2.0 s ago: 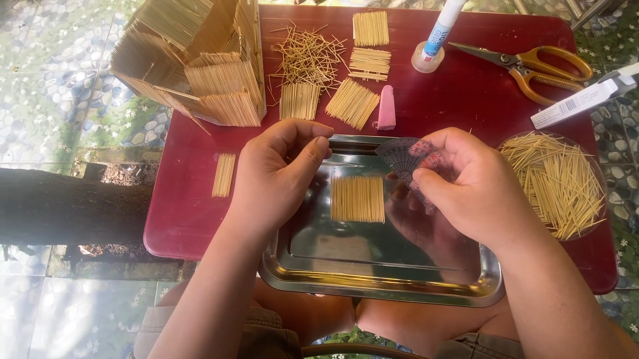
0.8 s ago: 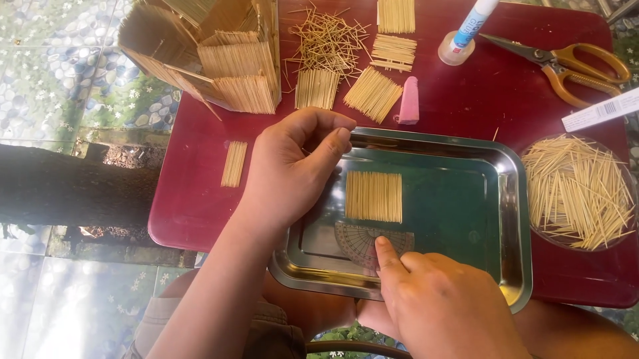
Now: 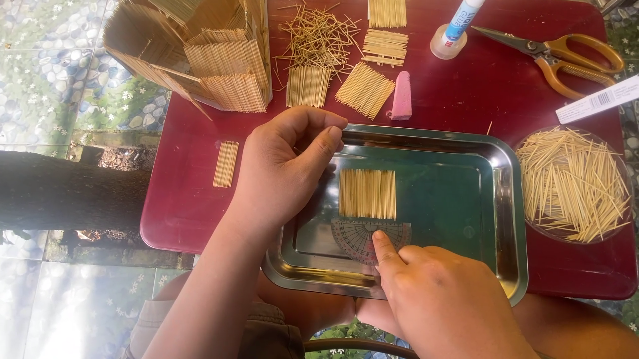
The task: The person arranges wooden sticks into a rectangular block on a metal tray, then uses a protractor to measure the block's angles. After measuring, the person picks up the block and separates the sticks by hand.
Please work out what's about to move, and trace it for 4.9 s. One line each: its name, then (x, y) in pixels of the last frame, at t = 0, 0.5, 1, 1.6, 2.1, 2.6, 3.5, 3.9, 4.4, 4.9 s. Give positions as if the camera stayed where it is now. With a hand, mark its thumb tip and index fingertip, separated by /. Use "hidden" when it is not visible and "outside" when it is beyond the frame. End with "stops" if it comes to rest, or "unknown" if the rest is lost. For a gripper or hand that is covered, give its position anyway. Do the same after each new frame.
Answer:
clear plastic protractor: (369, 239) (370, 237) (371, 237) (372, 235) (371, 236) (361, 248) (399, 185) (417, 161) (387, 177) (377, 156)
left hand: (335, 134)/(344, 131) (335, 134)/(345, 130) (338, 134)/(346, 132) (344, 138)/(351, 133) (344, 138)/(352, 133) (342, 138)/(351, 134) (369, 159)/(372, 154) (351, 159)/(365, 155) (375, 155)/(379, 146) (357, 141)/(360, 142)
right hand: (361, 310)/(380, 235) (362, 311)/(380, 233) (359, 310)/(380, 233) (361, 313)/(380, 232) (362, 316)/(380, 233) (388, 270)/(392, 262) (423, 189)/(410, 197) (432, 165)/(424, 184) (405, 169)/(402, 184) (382, 174)/(368, 166)

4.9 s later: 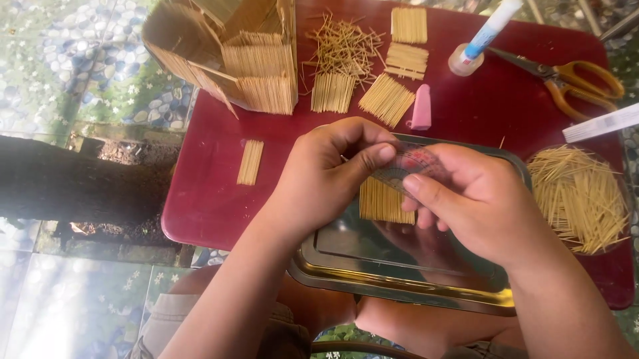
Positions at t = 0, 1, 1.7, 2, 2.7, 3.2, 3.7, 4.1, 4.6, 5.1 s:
clear plastic protractor: (407, 165) (410, 184) (401, 197) (402, 198) (400, 198) (399, 198) (400, 197) (400, 196) (405, 194) (466, 175)
left hand: (391, 150)/(392, 150) (362, 140)/(368, 138) (362, 140)/(367, 141) (362, 141)/(368, 142) (362, 142)/(369, 143) (362, 142)/(369, 142) (362, 143)/(369, 143) (362, 142)/(369, 142) (361, 142)/(368, 142) (362, 160)/(350, 162)
right hand: (410, 182)/(394, 174) (415, 192)/(403, 163) (404, 204)/(392, 170) (405, 205)/(391, 171) (403, 206)/(391, 173) (402, 206)/(390, 173) (403, 204)/(391, 171) (404, 203)/(391, 170) (408, 199)/(395, 169) (486, 168)/(472, 187)

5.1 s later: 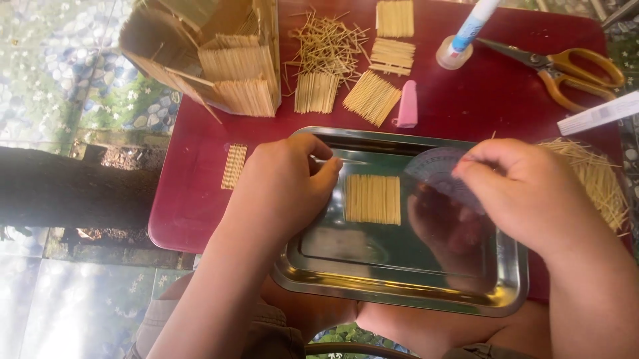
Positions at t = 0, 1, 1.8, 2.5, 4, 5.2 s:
clear plastic protractor: (444, 175) (386, 197) (384, 196) (385, 196) (380, 184) (444, 194)
left hand: (337, 163)/(327, 165) (371, 185)/(362, 168) (365, 186)/(363, 168) (369, 187)/(363, 169) (379, 172)/(376, 180) (346, 201)/(340, 213)
right hand: (462, 166)/(451, 186) (385, 208)/(396, 201) (384, 204)/(389, 200) (383, 203)/(387, 199) (376, 193)/(378, 175) (466, 190)/(447, 187)

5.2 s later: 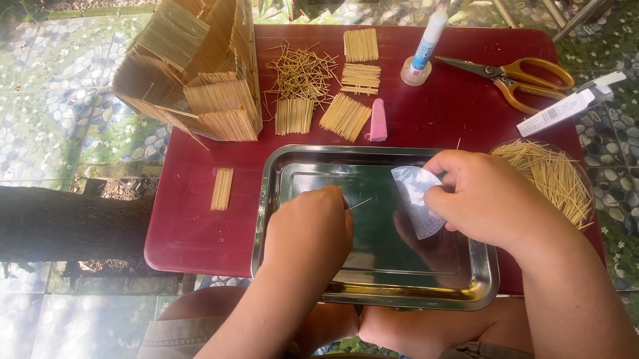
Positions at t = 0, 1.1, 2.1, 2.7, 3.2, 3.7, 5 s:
clear plastic protractor: (418, 200) (465, 120) stops
bunch of wooden sticks: (349, 207) (323, 183) (312, 220) (342, 189) (356, 203) (351, 207) (328, 232)
single wooden stick: hidden (404, 238) (397, 227) (381, 199) hidden hidden hidden
left hand: (332, 214)/(327, 225) (359, 190)/(356, 191) (322, 138)/(314, 177) (382, 179)/(364, 198) (366, 184)/(359, 197) (363, 185)/(347, 198) (335, 153)/(307, 186)
right hand: (436, 195)/(421, 193) (409, 175)/(389, 166) (422, 231)/(429, 248) (382, 193)/(382, 209) (362, 203)/(372, 206) (336, 261)/(353, 148) (382, 270)/(383, 272)

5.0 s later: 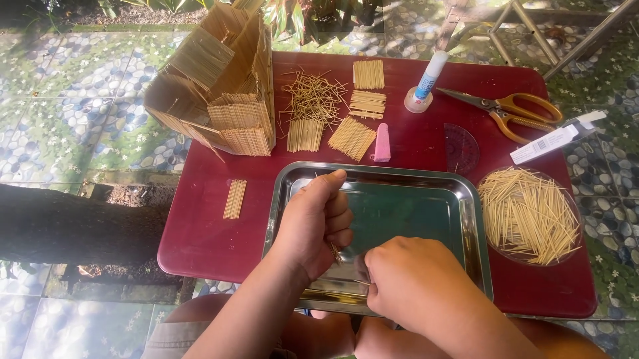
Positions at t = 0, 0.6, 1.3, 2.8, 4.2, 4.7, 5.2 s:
bunch of wooden sticks: (332, 247) (335, 246) (333, 239) (345, 254) (351, 245) (355, 283) (358, 245)
left hand: (342, 174)/(316, 203) (322, 165)/(304, 202) (313, 160)/(301, 200) (325, 165)/(326, 208) (358, 179)/(346, 217) (367, 183)/(365, 233) (369, 187)/(366, 239)
right hand: (381, 286)/(382, 289) (341, 268)/(365, 279) (342, 257)/(373, 276) (404, 248)/(408, 253) (390, 203)/(383, 197) (393, 201)/(377, 194) (384, 204)/(378, 210)

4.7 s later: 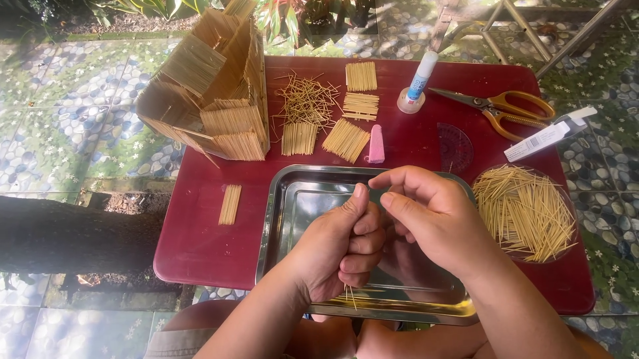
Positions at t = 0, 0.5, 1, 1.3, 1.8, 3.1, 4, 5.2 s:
bunch of wooden sticks: (349, 279) (351, 241) (347, 261) (329, 255) (327, 248) (328, 232) (361, 233) (348, 229)
left hand: (359, 180)/(358, 229) (360, 184)/(359, 236) (359, 180)/(349, 219) (324, 161)/(313, 201) (319, 157)/(314, 195) (278, 160)/(293, 203) (344, 189)/(350, 207) (375, 233)/(355, 232)
right hand: (385, 197)/(369, 191) (376, 200)/(371, 207) (382, 199)/(371, 194) (377, 289)/(382, 283) (387, 274)/(394, 284) (388, 207)/(351, 201) (394, 213)/(345, 193) (342, 277)/(337, 194)

